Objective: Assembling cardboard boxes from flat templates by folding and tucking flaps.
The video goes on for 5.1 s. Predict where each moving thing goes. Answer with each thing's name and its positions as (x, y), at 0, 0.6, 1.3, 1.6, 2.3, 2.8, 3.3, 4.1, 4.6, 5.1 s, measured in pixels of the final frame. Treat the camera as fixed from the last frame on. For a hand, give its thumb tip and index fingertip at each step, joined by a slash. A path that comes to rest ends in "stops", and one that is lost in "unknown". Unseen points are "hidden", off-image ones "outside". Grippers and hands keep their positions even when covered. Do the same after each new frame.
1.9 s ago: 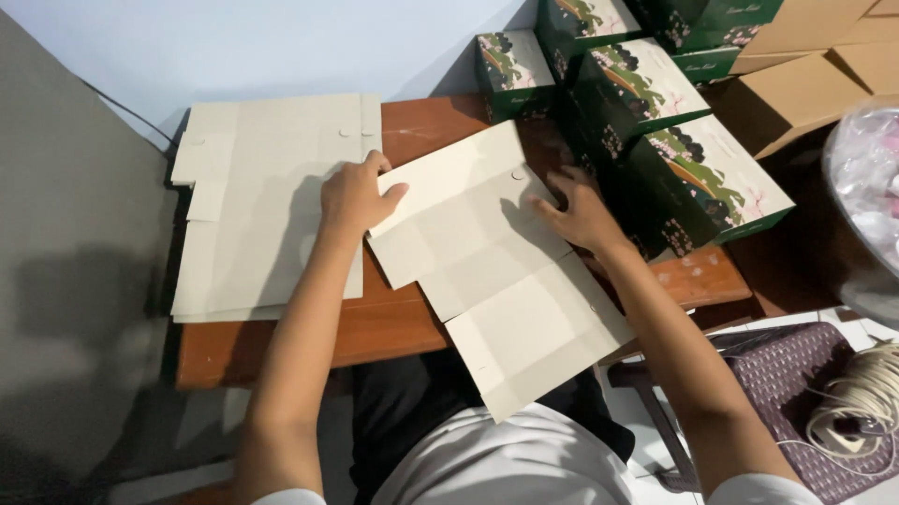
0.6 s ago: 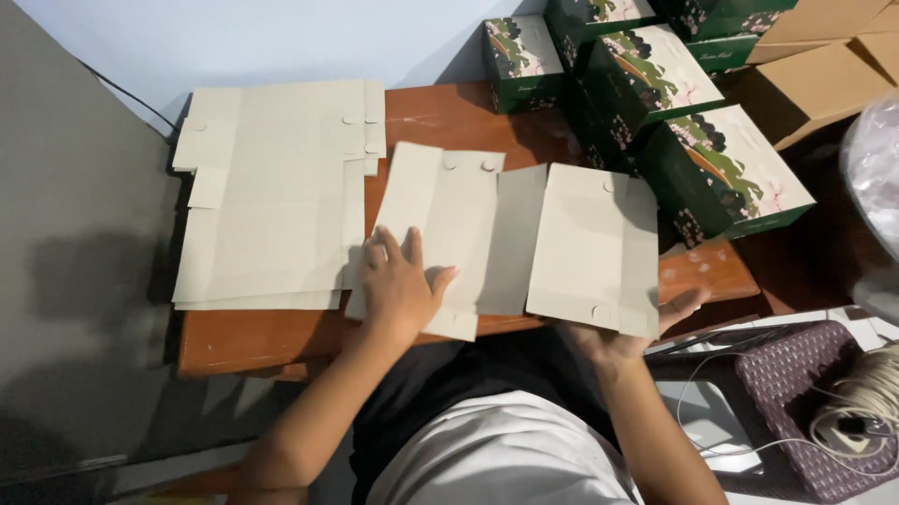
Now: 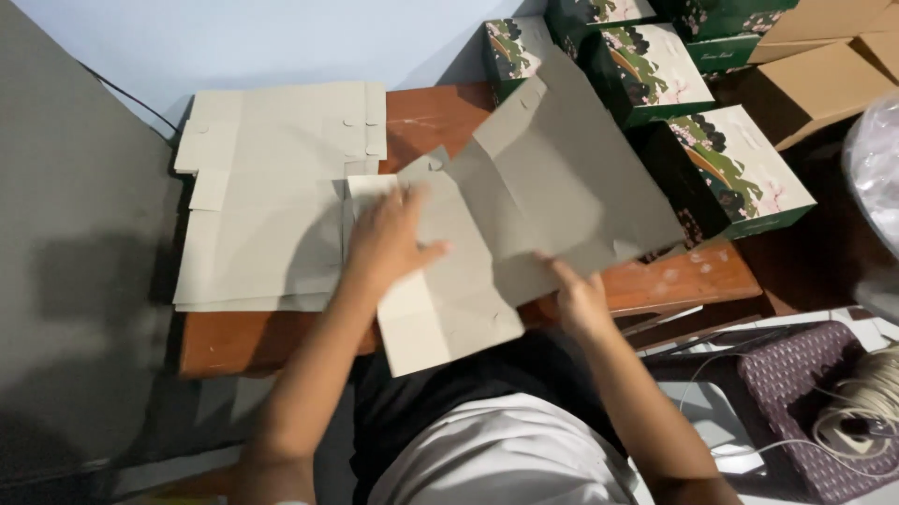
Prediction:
cream and green cardboard box template: (494, 231) (503, 197) (489, 212) (483, 226) (484, 230) (490, 238) (495, 243) (493, 237) (502, 225) (501, 225)
left hand: (443, 251)/(422, 192) (456, 181)/(430, 167) (444, 189)/(430, 183) (439, 204)/(393, 157) (429, 164)/(432, 172) (436, 185)/(437, 193) (453, 182)/(451, 186) (461, 190)/(454, 193) (450, 195)/(446, 204) (441, 209)/(439, 224)
right hand: (547, 251)/(561, 241) (545, 155)/(562, 155) (466, 177)/(447, 147) (459, 160)/(450, 158) (451, 170)/(446, 160) (456, 192)/(458, 158) (458, 194)/(466, 190) (466, 193)/(469, 180) (460, 204)/(460, 205) (447, 222)/(452, 225)

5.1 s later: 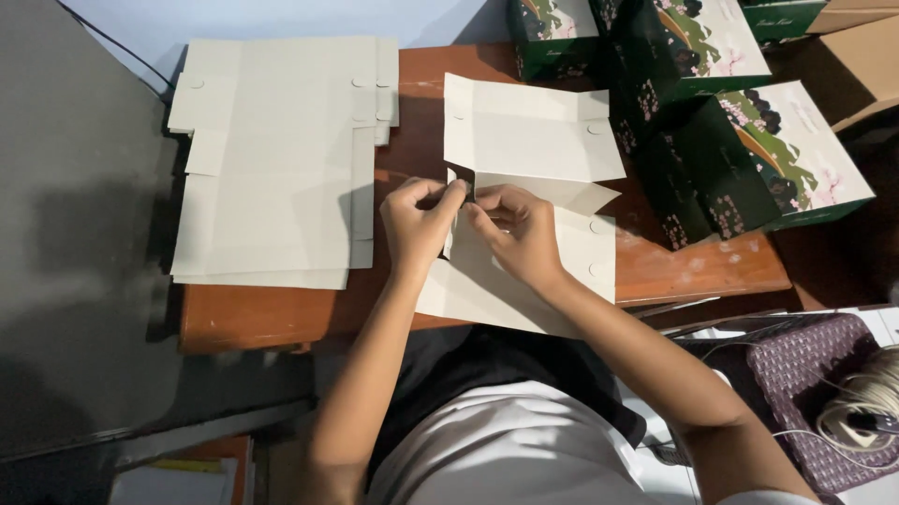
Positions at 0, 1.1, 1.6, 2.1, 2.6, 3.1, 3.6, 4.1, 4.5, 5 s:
cream and green cardboard box template: (523, 210) (521, 216) (525, 220) (525, 227) (515, 238) (486, 199) (491, 197) (482, 204) stops
left hand: (459, 190)/(456, 205) (461, 188)/(456, 203) (473, 230)/(450, 188) (466, 198)/(464, 190) (456, 183)/(447, 185) (434, 163)/(430, 158) (539, 174)/(536, 168) (533, 189)/(539, 187) (534, 194)/(535, 190) (538, 203)/(534, 201)
right hand: (466, 205)/(470, 207) (471, 211)/(471, 200) (469, 199)/(462, 200) (474, 195)/(470, 194) (595, 209)/(628, 186) (531, 204)/(534, 190) (572, 211)/(610, 173) (556, 186)/(557, 178) (549, 182)/(554, 176) (544, 181)/(550, 182)

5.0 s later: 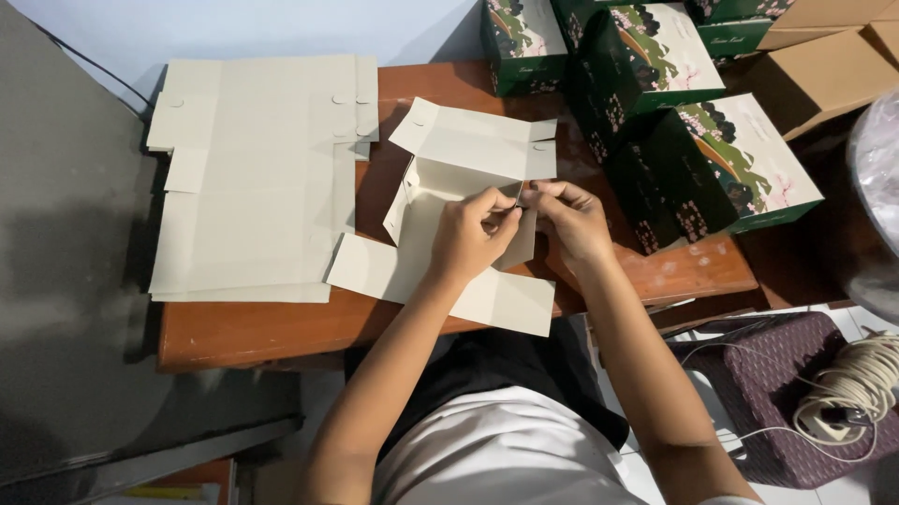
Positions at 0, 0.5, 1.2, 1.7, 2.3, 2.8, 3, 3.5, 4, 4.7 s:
cream and green cardboard box template: (458, 215) (458, 214) (457, 216) (455, 215) (447, 208) (444, 203) (444, 200) (445, 207) (446, 205) (456, 194)
left hand: (516, 211)/(512, 209) (526, 214)/(517, 206) (512, 217)/(515, 209) (530, 252)/(498, 198) (501, 305)/(511, 286) (468, 266)/(464, 239) (516, 265)/(497, 220) (370, 256)/(324, 210) (395, 271)/(404, 244) (392, 190)/(395, 162)
right hand: (521, 190)/(528, 190) (531, 203)/(533, 196) (524, 206)/(533, 195) (529, 193)/(524, 194) (507, 231)/(498, 205) (499, 250)/(499, 215) (497, 263)/(494, 229) (489, 260)/(495, 232) (486, 260)/(493, 233) (487, 258)/(490, 216)

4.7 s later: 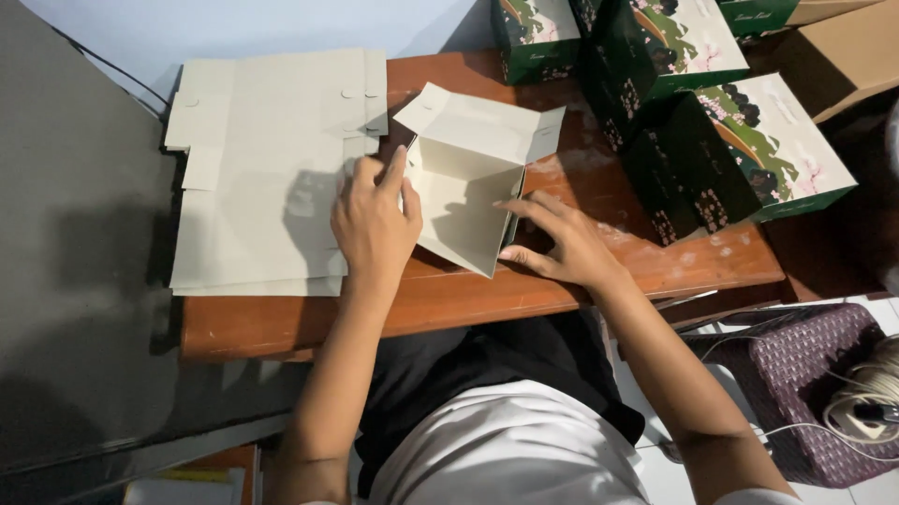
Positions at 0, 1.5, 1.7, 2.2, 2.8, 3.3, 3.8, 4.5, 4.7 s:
cream and green cardboard box template: (464, 185) (463, 178) (458, 179) (462, 172) (466, 170) (471, 163) (464, 156) stops
left hand: (400, 183)/(402, 155) (532, 314)/(526, 217) (495, 267)/(517, 217) (516, 248)/(509, 216) (438, 219)/(420, 176) (454, 211)/(422, 136) (508, 232)/(505, 213) (504, 222)/(504, 205) (493, 210)/(492, 209)
right hand: (497, 251)/(499, 208) (497, 250)/(506, 207) (503, 254)/(518, 177) (505, 257)/(516, 181) (499, 238)/(510, 183) (498, 237)/(512, 169) (496, 235)/(514, 170) (510, 211)/(535, 158) (511, 207)/(536, 176)

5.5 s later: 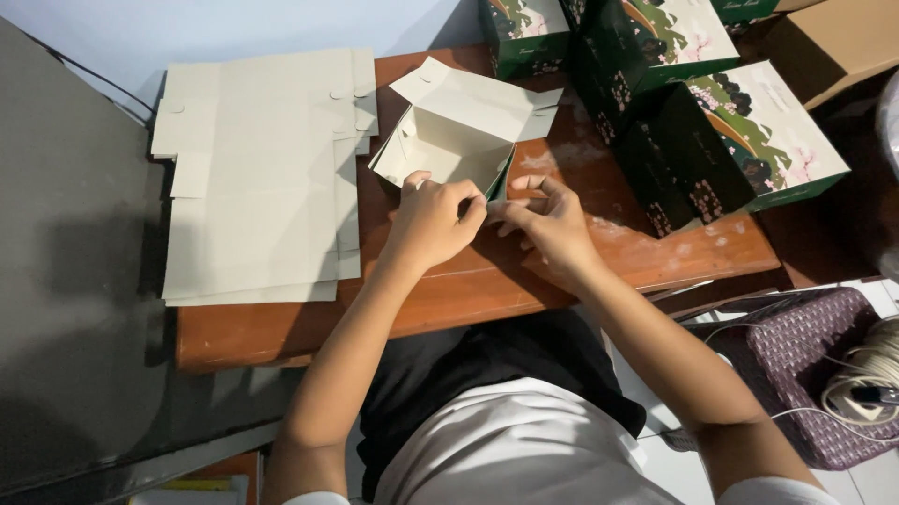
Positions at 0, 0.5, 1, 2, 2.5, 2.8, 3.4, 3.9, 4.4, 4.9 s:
cream and green cardboard box template: (452, 149) (455, 146) (454, 150) (440, 158) (430, 155) (437, 157) (464, 169) stops
left hand: (482, 202)/(479, 208) (483, 207)/(479, 208) (482, 223)/(481, 213) (489, 220)/(480, 215) (477, 213)/(465, 207) (465, 224)/(458, 218) (450, 236)/(445, 241) (464, 241)/(459, 243) (455, 248)/(451, 248) (455, 246)/(451, 246)
right hand: (500, 207)/(514, 189) (497, 210)/(500, 203) (496, 209)/(500, 203) (490, 206)/(488, 220) (494, 218)/(483, 208) (470, 211)/(473, 192) (466, 231)/(472, 219) (467, 245)/(475, 235) (466, 241)/(479, 243) (467, 244)/(478, 242)

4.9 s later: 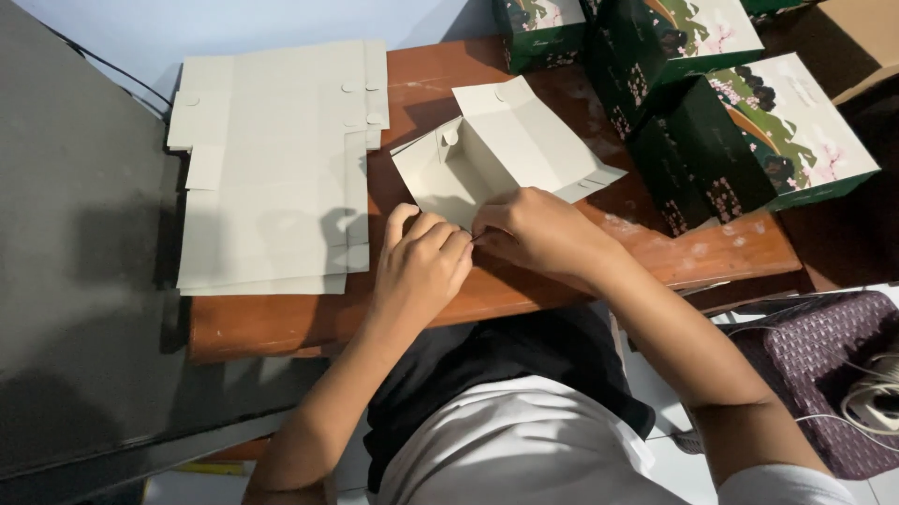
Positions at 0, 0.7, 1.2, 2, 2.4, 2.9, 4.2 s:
cream and green cardboard box template: (480, 168) (482, 166) (471, 184) (475, 176) (474, 175) (477, 174) (466, 172)
left hand: (467, 242)/(464, 242) (467, 241)/(458, 244) (401, 197)/(419, 171) (456, 248)/(466, 249) (461, 250)/(469, 249) (456, 253)/(454, 258) (455, 252)/(462, 259)
right hand: (480, 241)/(492, 239) (476, 238)/(488, 233) (532, 225)/(521, 226) (473, 268)/(470, 253) (473, 264)/(471, 254) (474, 260)/(469, 250) (474, 254)/(481, 247)

